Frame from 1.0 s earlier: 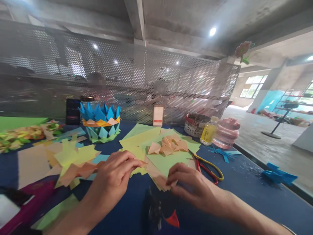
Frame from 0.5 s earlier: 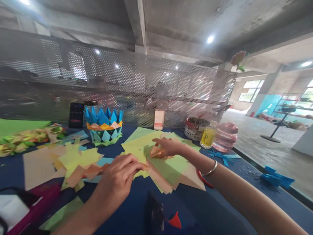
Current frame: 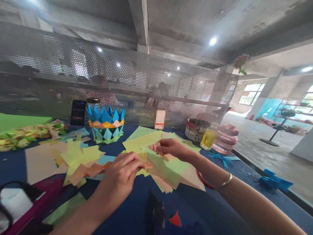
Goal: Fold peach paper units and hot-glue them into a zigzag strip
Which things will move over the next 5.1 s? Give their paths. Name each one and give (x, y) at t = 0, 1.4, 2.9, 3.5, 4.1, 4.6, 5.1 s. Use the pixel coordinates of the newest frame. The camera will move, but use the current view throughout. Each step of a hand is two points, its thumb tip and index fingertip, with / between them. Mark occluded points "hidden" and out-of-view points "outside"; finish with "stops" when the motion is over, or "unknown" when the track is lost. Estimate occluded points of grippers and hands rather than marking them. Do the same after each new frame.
peach zigzag paper strip: (95, 170) (104, 179) (106, 176) (107, 173) (106, 174) (106, 183) (106, 180)
folded peach paper unit: (156, 148) (159, 174) (158, 180) (160, 178) (161, 180) (160, 184) (160, 183)
left hand: (139, 163)/(146, 170) (147, 173)/(146, 178) (149, 175)/(149, 182) (149, 176)/(150, 182) (151, 177)/(152, 182) (153, 178)/(152, 188) (151, 177)/(150, 186)
right hand: (154, 148)/(156, 152) (162, 170)/(163, 177) (158, 181)/(159, 187) (158, 180)/(156, 177) (160, 182)/(159, 185) (159, 184)/(160, 190) (158, 184)/(158, 188)

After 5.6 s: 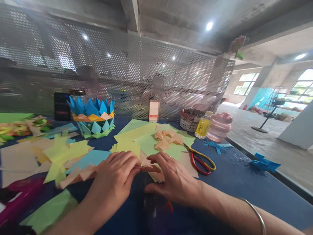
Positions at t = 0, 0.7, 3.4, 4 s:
peach zigzag paper strip: (89, 172) (90, 170) (75, 174) (81, 173)
dark blue hot glue gun: (159, 210) (159, 210) (181, 164) (177, 171)
left hand: (137, 164)/(138, 171) (137, 163)/(141, 160) (134, 159)/(143, 163) (134, 163)/(145, 166)
right hand: (144, 190)/(148, 165) (155, 164)/(155, 165) (181, 177)/(175, 172) (177, 183)/(174, 183)

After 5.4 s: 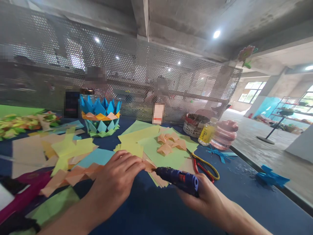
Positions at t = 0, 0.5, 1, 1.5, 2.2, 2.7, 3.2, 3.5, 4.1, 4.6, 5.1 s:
dark blue hot glue gun: (180, 180) (182, 178) (178, 208) (171, 212) (166, 213) stops
folded peach paper unit: (164, 150) (164, 150) (164, 150) (164, 150) (164, 152) (164, 157) (160, 158) (160, 157) (154, 168) (153, 172) (153, 173)
left hand: (134, 166)/(147, 169) (134, 162)/(144, 164) (133, 160)/(144, 161) (135, 160)/(145, 162) (134, 162)/(144, 166) (134, 163)/(143, 167) (137, 163)/(142, 167) (137, 163)/(141, 167) (144, 167)/(144, 172) (144, 169)/(142, 174) (143, 169)/(141, 175)
right hand: (181, 191)/(175, 191) (182, 189)/(190, 195) (185, 227)/(182, 209) outside/(170, 210) (166, 154)/(168, 151) (166, 151)/(168, 151) (161, 157)/(162, 149) (160, 157)/(159, 157) (155, 166)/(159, 170) (155, 171)/(158, 175) (153, 171)/(158, 175)

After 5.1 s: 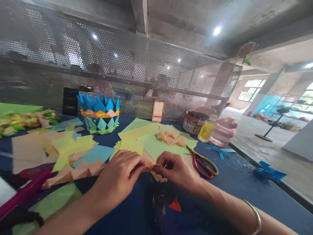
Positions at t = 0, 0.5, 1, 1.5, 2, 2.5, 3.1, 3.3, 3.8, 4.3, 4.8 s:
folded peach paper unit: (153, 168) (153, 168) (153, 167) (152, 166) (154, 166) (153, 169) (154, 174) (154, 175) (157, 174) (157, 169) (157, 166)
left hand: (143, 164)/(142, 170) (145, 163)/(144, 169) (144, 162)/(143, 169) (143, 161)/(142, 169) (144, 163)/(144, 169) (146, 165)/(151, 154) (147, 168)/(144, 177) (147, 168)/(145, 179) (148, 170)/(156, 167) (145, 166)/(152, 161) (145, 165)/(149, 164)
right hand: (153, 167)/(159, 170) (153, 167)/(160, 172) (153, 168)/(156, 170) (154, 163)/(152, 167) (151, 169)/(153, 164) (155, 169)/(158, 174) (154, 176)/(153, 179) (154, 176)/(153, 179) (153, 174)/(156, 180) (153, 177)/(154, 171) (163, 154)/(160, 154)

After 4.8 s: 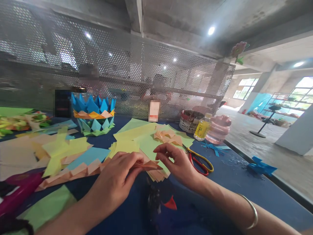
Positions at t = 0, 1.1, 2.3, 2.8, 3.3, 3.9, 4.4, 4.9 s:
peach zigzag paper strip: (87, 169) (89, 167) (102, 159) (101, 155) (100, 158) (105, 158) (103, 158) (103, 157)
dark blue hot glue gun: (162, 204) (162, 204) hidden (189, 157) (180, 174) (180, 178) stops
left hand: (140, 165)/(144, 164) (139, 165)/(149, 170) (143, 163)/(153, 168) (139, 156)/(148, 162) (138, 163)/(149, 166) (139, 167)/(154, 170) (136, 166)/(152, 169) (136, 164)/(150, 167)
right hand: (158, 153)/(155, 153) (182, 138)/(175, 138) unknown

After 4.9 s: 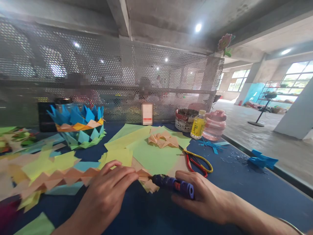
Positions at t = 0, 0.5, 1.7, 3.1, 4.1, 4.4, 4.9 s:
peach zigzag paper strip: (80, 176) (77, 178) (73, 178) (71, 181) stops
dark blue hot glue gun: (175, 185) (177, 183) (164, 223) stops
folded peach paper unit: hidden hidden hidden (157, 151) (146, 174) stops
left hand: (123, 178)/(140, 178) (123, 174)/(137, 175) (122, 171)/(136, 173) (122, 172)/(132, 174) (134, 173)/(132, 180) (136, 174)/(131, 180) (133, 173)/(131, 180)
right hand: (174, 197)/(182, 197) (175, 194)/(180, 192) (170, 156)/(167, 154) (155, 152)/(157, 155) (150, 173)/(152, 175) (150, 172)/(152, 177) (150, 175)/(150, 177)

